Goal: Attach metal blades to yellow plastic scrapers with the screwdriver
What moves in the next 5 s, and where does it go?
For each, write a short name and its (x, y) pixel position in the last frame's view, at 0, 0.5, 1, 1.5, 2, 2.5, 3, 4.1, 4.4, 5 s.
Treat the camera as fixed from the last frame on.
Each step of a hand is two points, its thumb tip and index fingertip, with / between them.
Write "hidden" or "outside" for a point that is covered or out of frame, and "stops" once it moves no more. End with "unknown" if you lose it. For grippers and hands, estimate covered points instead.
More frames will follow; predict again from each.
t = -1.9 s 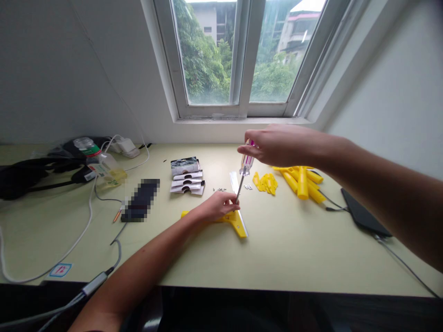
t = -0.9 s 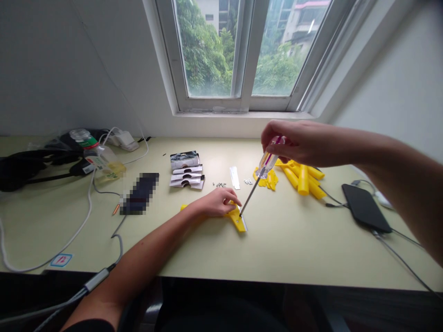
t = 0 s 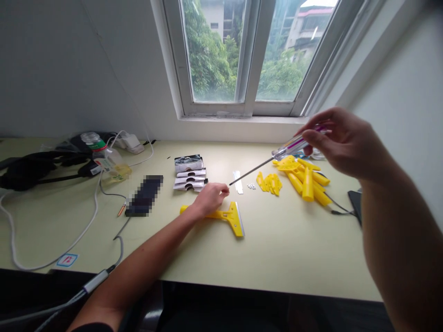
screwdriver with clear purple handle: (275, 156) (275, 189) (269, 190) (267, 194) (262, 190) (260, 193) (264, 188) (259, 186) (259, 188) (266, 179)
left hand: (227, 193)/(230, 195) (226, 191)/(227, 193) (236, 221)/(240, 212) (235, 221)/(240, 213) (235, 221)/(240, 212) (235, 217)/(240, 210) (236, 216)/(239, 210) (236, 215)/(240, 208) stops
right hand: (303, 136)/(310, 130) (296, 167)/(293, 156) (285, 169)/(283, 161) (277, 168)/(283, 165) (267, 178)/(275, 168) (261, 168)/(265, 170) (257, 156)/(265, 156) (259, 145)/(262, 161) (266, 180)/(265, 174) (275, 165)/(271, 153)

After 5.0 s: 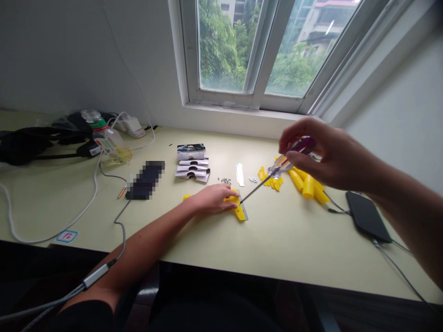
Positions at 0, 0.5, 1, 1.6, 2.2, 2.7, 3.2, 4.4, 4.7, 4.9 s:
screwdriver with clear purple handle: (272, 173) (277, 166) (296, 171) hidden hidden hidden (329, 227) stops
yellow plastic scraper handle: (217, 202) (217, 202) (217, 202) (217, 202) (215, 200) (211, 186) (207, 182) stops
metal blade: (244, 207) (244, 206) (244, 206) (244, 207) (250, 188) (242, 181) hidden hidden hidden hidden
left hand: (238, 207)/(241, 198) (237, 197)/(237, 199) (219, 187)/(222, 190) (222, 212)/(223, 201) (220, 210)/(220, 199) (217, 194)/(213, 185) (214, 190)/(209, 180) stops
right hand: (288, 158)/(285, 146) (296, 149)/(297, 137) (317, 153)/(325, 128) (249, 225)/(242, 200) (250, 203)/(246, 182) (247, 197)/(241, 179) (247, 222)/(235, 198) (239, 213)/(237, 202) (239, 202)/(236, 197) (238, 199)/(238, 201)

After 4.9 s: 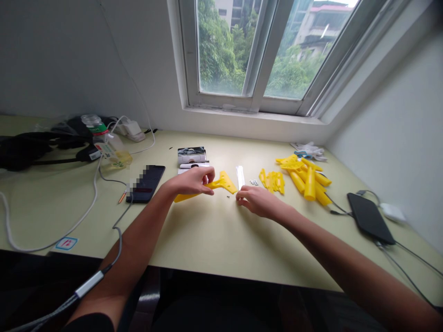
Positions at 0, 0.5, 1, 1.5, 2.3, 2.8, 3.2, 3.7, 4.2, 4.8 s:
screwdriver with clear purple handle: (336, 232) (336, 232) (336, 232) hidden hidden hidden hidden (260, 201) (250, 216) (231, 219)
yellow plastic scraper handle: (208, 186) (208, 187) (203, 182) (204, 184) (340, 168) (343, 173) (345, 191) stops
left hand: (214, 194)/(210, 183) (214, 193)/(210, 183) (211, 186)/(207, 177) (215, 185)/(208, 178) (244, 188)/(242, 190) (240, 184)/(238, 186) (235, 187)/(234, 189) (211, 177)/(210, 183) (229, 220)/(239, 213) (227, 216)/(227, 213)
right hand: (240, 202)/(239, 204) (257, 189)/(255, 194) (240, 206)/(232, 204) (236, 197)/(233, 193) (332, 171)/(338, 173) (346, 173)/(344, 176) unknown

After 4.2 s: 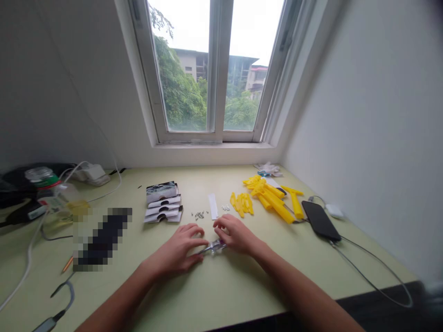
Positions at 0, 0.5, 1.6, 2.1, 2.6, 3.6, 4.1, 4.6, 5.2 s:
screwdriver with clear purple handle: (210, 247) (200, 252) (193, 248) (190, 247) (204, 242) (204, 256) (207, 253) stops
yellow plastic scraper handle: hidden hidden hidden hidden hidden (230, 211) (206, 210) (195, 212) (197, 213)
left hand: (203, 256)/(213, 245) (201, 252)/(201, 249) unknown
right hand: (218, 229)/(216, 232) (216, 233)/(216, 239) (163, 256)/(156, 253) (214, 242)/(212, 242) (259, 193)/(260, 192) (228, 211)/(226, 211) (202, 209)/(202, 209) (217, 223)/(208, 196) (213, 206)/(211, 203)

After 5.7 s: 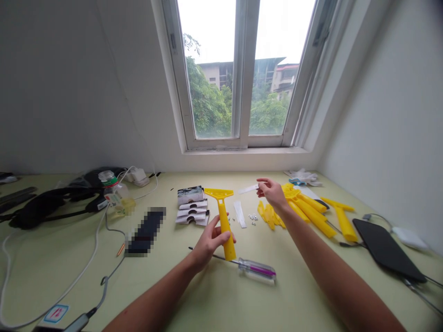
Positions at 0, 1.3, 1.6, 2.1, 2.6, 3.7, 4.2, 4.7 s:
yellow plastic scraper handle: (224, 220) (224, 222) (224, 222) (228, 225) (231, 228) (237, 236) (238, 237) (237, 241)
metal blade: (248, 189) (250, 183) (247, 184) (248, 189) (235, 189) (235, 197) (235, 198) (233, 202)
left hand: (230, 232)/(228, 215) (231, 233)/(230, 216) (233, 234)/(230, 217) (235, 240)/(234, 220) (239, 248)/(238, 224) (243, 260)/(245, 232) (244, 261)/(245, 231) (243, 266)/(245, 238)
right hand: (257, 182)/(256, 182) (252, 191)/(251, 188) (248, 194)/(248, 189) (248, 185)/(250, 186) (240, 189)/(243, 185) (241, 201)/(246, 202) (242, 202)/(237, 194) (241, 206)/(241, 209)

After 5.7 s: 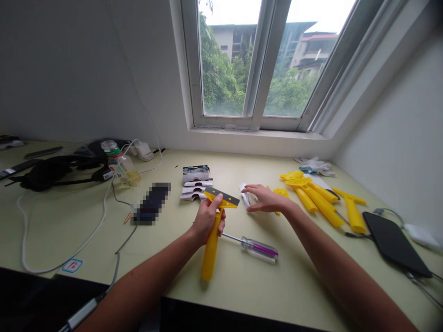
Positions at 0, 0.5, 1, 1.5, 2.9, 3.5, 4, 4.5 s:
metal blade: (222, 196) (221, 195) (226, 198) (227, 200) (227, 200) (229, 201) stops
yellow plastic clamp plate: hidden hidden hidden (275, 203) (262, 215) (259, 188) (259, 190) (246, 196)
left hand: (224, 194)/(222, 205) (224, 195)/(222, 206) (227, 197)/(225, 208) (228, 198)/(226, 210) (228, 198)/(225, 209) (231, 200)/(227, 210) (231, 199)/(227, 211) (231, 205)/(231, 212)
right hand: (248, 211)/(241, 194) (277, 188)/(275, 189) (277, 200)/(273, 191) (275, 206)/(271, 195) (271, 216)/(270, 213) (261, 194)/(269, 193) (256, 196)/(249, 188) (245, 195)/(246, 198)

